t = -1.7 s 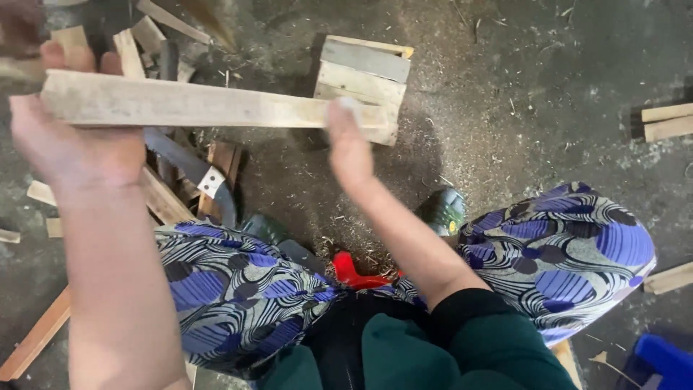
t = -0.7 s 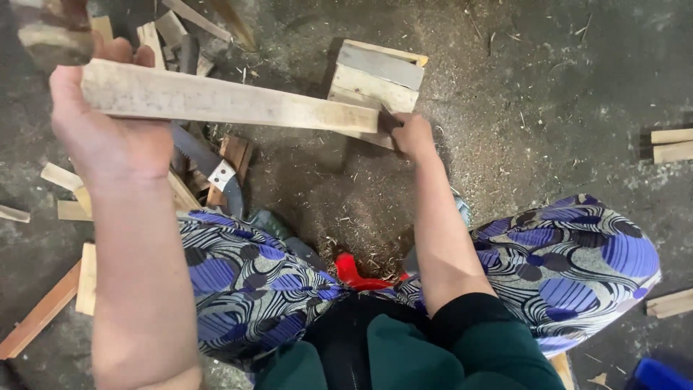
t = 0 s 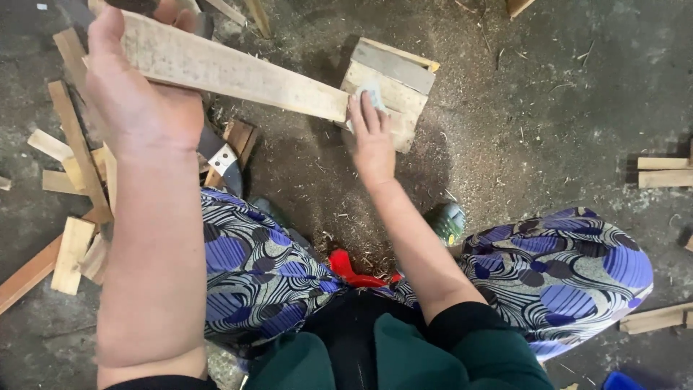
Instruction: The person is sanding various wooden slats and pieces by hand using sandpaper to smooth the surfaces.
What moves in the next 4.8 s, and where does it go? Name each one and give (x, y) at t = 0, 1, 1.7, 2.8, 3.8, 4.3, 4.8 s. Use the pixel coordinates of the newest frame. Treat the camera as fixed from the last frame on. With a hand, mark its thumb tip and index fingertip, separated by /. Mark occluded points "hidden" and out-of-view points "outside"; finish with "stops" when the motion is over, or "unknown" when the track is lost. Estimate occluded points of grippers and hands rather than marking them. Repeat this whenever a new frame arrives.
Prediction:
long pale wooden slat: (238, 76) (259, 83) (268, 80) (255, 80) (268, 85) (277, 84) (274, 82)
piece of sandpaper: (368, 103) (396, 121) (344, 108) (333, 92) (400, 120) (351, 159) (351, 159)
left hand: (105, 20)/(126, 1) (99, 17)/outside (109, 19)/outside (123, 16)/outside (116, 20)/(142, 0) (113, 19)/outside (122, 21)/outside
right hand: (353, 136)/(353, 97) (374, 133)/(392, 99) (344, 126)/(341, 91) (338, 124)/(326, 87) (392, 145)/(401, 112) (415, 132)/(431, 121) (361, 164)/(377, 157)

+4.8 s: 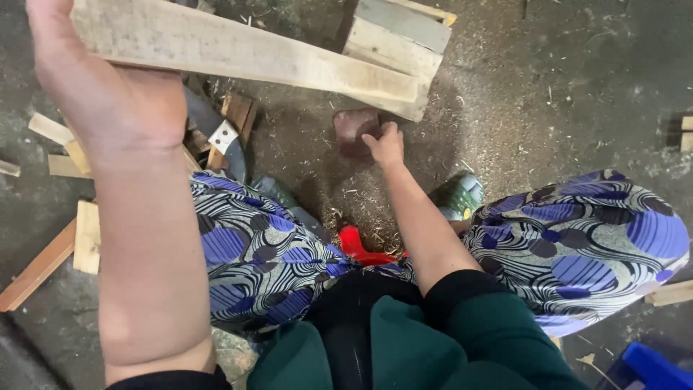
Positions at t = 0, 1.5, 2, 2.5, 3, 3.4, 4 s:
long pale wooden slat: (247, 54) (309, 81) (310, 71) (260, 60) (262, 55) (250, 49) (254, 47)
piece of sandpaper: (355, 132) (236, 61) (207, 46) (313, 78) (318, 77) (394, 79) (401, 80)
left hand: outside (113, 1)/outside (123, 2)/outside outside outside outside outside
right hand: (367, 138)/(384, 130) (225, 102)/(176, 56) (204, 81)/(143, 37) (306, 92)/(294, 68) (341, 107)/(301, 69) (379, 106)/(380, 66) (386, 106)/(385, 71)

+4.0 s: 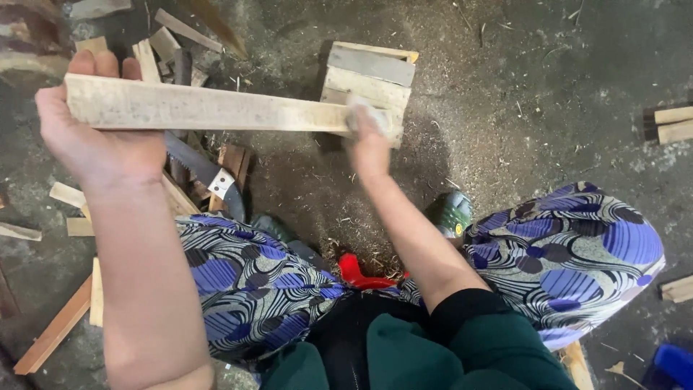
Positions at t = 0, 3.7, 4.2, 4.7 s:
long pale wooden slat: (222, 110) (453, 33) stops
piece of sandpaper: (368, 117) (413, 49) (408, 50) (408, 49)
right hand: (359, 142)/(353, 111) (416, 70)/(423, 43) (413, 71)/(421, 43) (409, 71)/(415, 45)

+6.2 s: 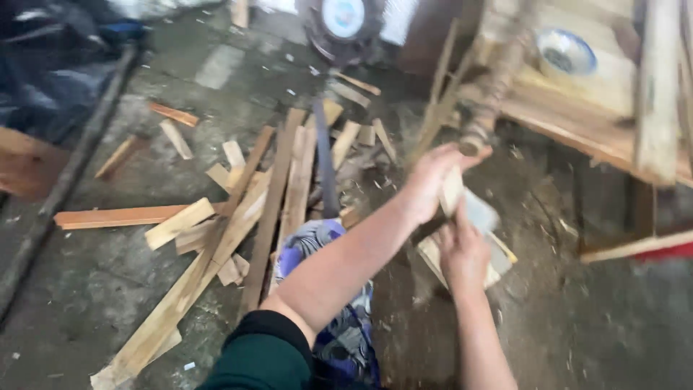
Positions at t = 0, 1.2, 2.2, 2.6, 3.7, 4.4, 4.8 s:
long pale wooden slat: (450, 195) (468, 214) (463, 211) (447, 209) (432, 195) (437, 185) (439, 186)
piece of sandpaper: (476, 212) (470, 197) (461, 271) (465, 229) (438, 215) (467, 203) (465, 195)
left hand: (471, 153)/(471, 144) (451, 140)/(467, 142) (428, 130)/(455, 133) (410, 127)/(432, 129) (390, 121)/(406, 119) (407, 118)/(396, 128) (411, 128)/(400, 140)
right hand: (451, 233)/(460, 203) (447, 214)/(463, 192) (461, 268)/(459, 261) (452, 231)/(457, 213) (429, 227)/(432, 210) (453, 214)/(456, 197) (442, 206)/(454, 187)

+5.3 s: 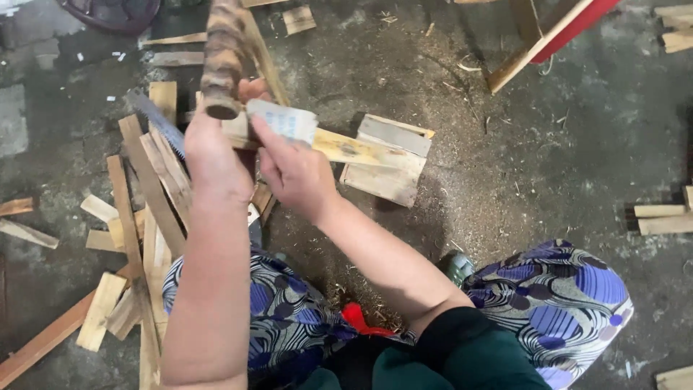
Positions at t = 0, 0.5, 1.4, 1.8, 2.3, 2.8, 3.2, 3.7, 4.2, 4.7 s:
long pale wooden slat: (323, 143) (304, 141) (305, 137) (299, 135) (285, 132) (258, 144) (258, 142) (271, 138) (280, 140) (265, 142)
piece of sandpaper: (284, 122) (336, 137) (369, 149) (385, 156) (376, 162) (376, 172) (376, 171) (387, 164) (390, 176) (395, 190)
left hand: (210, 90)/(232, 86) (203, 94)/(225, 83) (210, 95)/(234, 84) (186, 85)/(211, 76) (167, 99)/(199, 84) (137, 95)/(165, 80) (136, 95)/(165, 73) (154, 85)/(195, 75) (181, 95)/(208, 89) (145, 90)/(174, 77)
right hand: (271, 153)/(261, 122) (326, 157)/(324, 131) (353, 166)/(361, 139) (373, 167)/(380, 146) (365, 173)/(370, 148) (365, 182)/(366, 166) (365, 180)/(366, 167) (376, 174)/(377, 156) (383, 182)/(386, 165) (381, 198)/(382, 182)

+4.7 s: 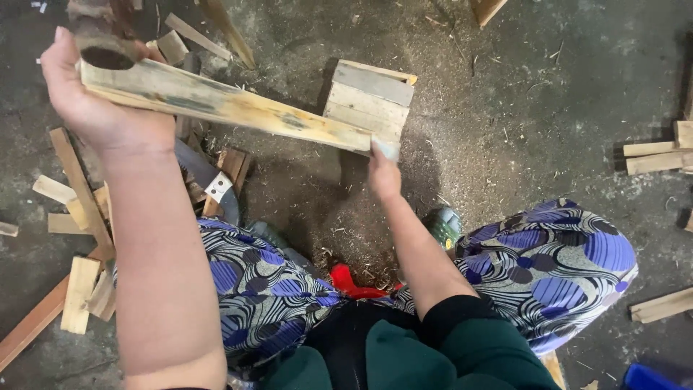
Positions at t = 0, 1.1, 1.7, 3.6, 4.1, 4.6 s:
piece of sandpaper: (384, 148) (365, 156) (388, 184) (318, 147) (272, 195) (316, 185)
left hand: (56, 46)/(92, 26) (72, 51)/(96, 38) (59, 44)/(93, 25) unknown
right hand: (370, 158)/(371, 140) (369, 137)/(373, 138) (382, 161)/(378, 126) (332, 153)/(327, 146) (293, 198)/(287, 194) (324, 177)/(316, 165)

